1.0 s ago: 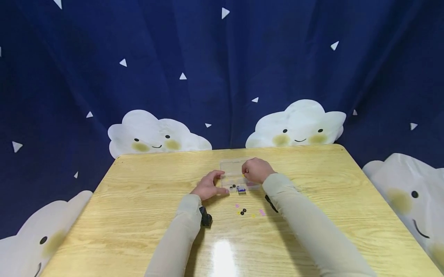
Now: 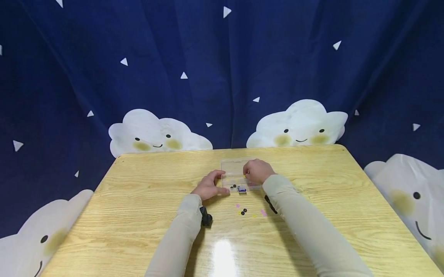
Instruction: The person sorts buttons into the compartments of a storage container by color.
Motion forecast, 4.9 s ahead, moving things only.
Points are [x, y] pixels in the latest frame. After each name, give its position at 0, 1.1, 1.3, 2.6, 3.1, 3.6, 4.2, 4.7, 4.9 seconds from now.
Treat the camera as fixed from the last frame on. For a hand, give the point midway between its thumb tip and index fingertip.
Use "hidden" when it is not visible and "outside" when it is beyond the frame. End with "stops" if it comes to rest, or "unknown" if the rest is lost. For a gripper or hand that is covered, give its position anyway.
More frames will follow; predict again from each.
right hand: [248, 175] [251, 172] [254, 173] [267, 201] [266, 205] [263, 209] stops

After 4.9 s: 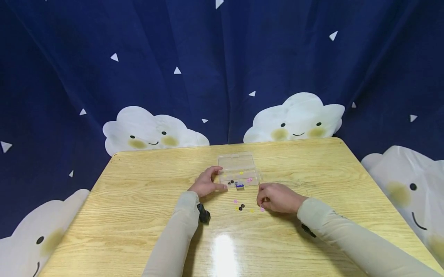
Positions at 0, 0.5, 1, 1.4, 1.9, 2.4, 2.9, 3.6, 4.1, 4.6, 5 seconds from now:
pink button: [262, 207] [261, 207] [260, 206] [260, 206] [257, 200] [250, 189] [252, 182] [251, 179] stops
right hand: [262, 207] [262, 206] [261, 206] [262, 206] [258, 199] [252, 189] [253, 182] [253, 179] stops

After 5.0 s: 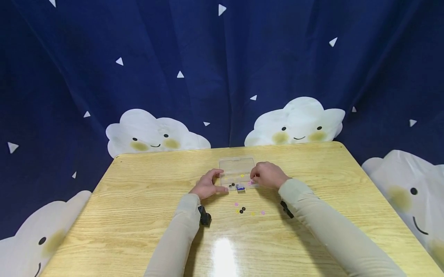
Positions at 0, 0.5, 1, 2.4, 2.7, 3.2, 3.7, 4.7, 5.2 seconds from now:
right hand: [254, 179] [256, 179] [257, 178] [272, 182] [277, 190] [272, 201] [267, 207] [264, 214] [263, 213]

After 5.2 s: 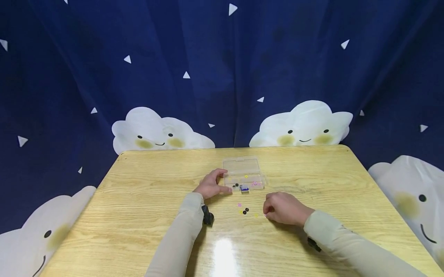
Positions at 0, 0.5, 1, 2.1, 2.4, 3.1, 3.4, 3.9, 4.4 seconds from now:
pink button: [266, 215] [265, 214] [265, 213] [266, 203] [266, 197] [265, 187] [263, 183] [260, 180] [258, 180]
right hand: [267, 215] [266, 212] [265, 211] [267, 201] [267, 196] [267, 187] [264, 183] [261, 181] [259, 180]

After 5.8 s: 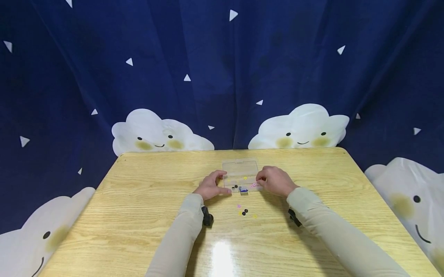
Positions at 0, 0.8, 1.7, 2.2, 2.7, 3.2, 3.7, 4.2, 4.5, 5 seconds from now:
right hand: [259, 182] [262, 183] [261, 183] [261, 184] [253, 194] [248, 204] [247, 208] stops

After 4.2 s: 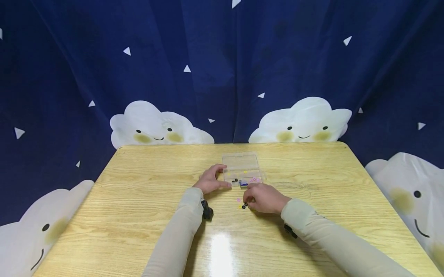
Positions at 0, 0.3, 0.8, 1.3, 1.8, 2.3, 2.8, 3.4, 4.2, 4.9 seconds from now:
black button: [246, 204] [246, 204] [246, 204] [247, 204] [247, 204] [247, 203] [249, 197] [250, 193] [256, 182] [258, 177]
right hand: [248, 204] [247, 204] [247, 204] [249, 205] [250, 205] [250, 203] [252, 198] [252, 192] [258, 183] [261, 178]

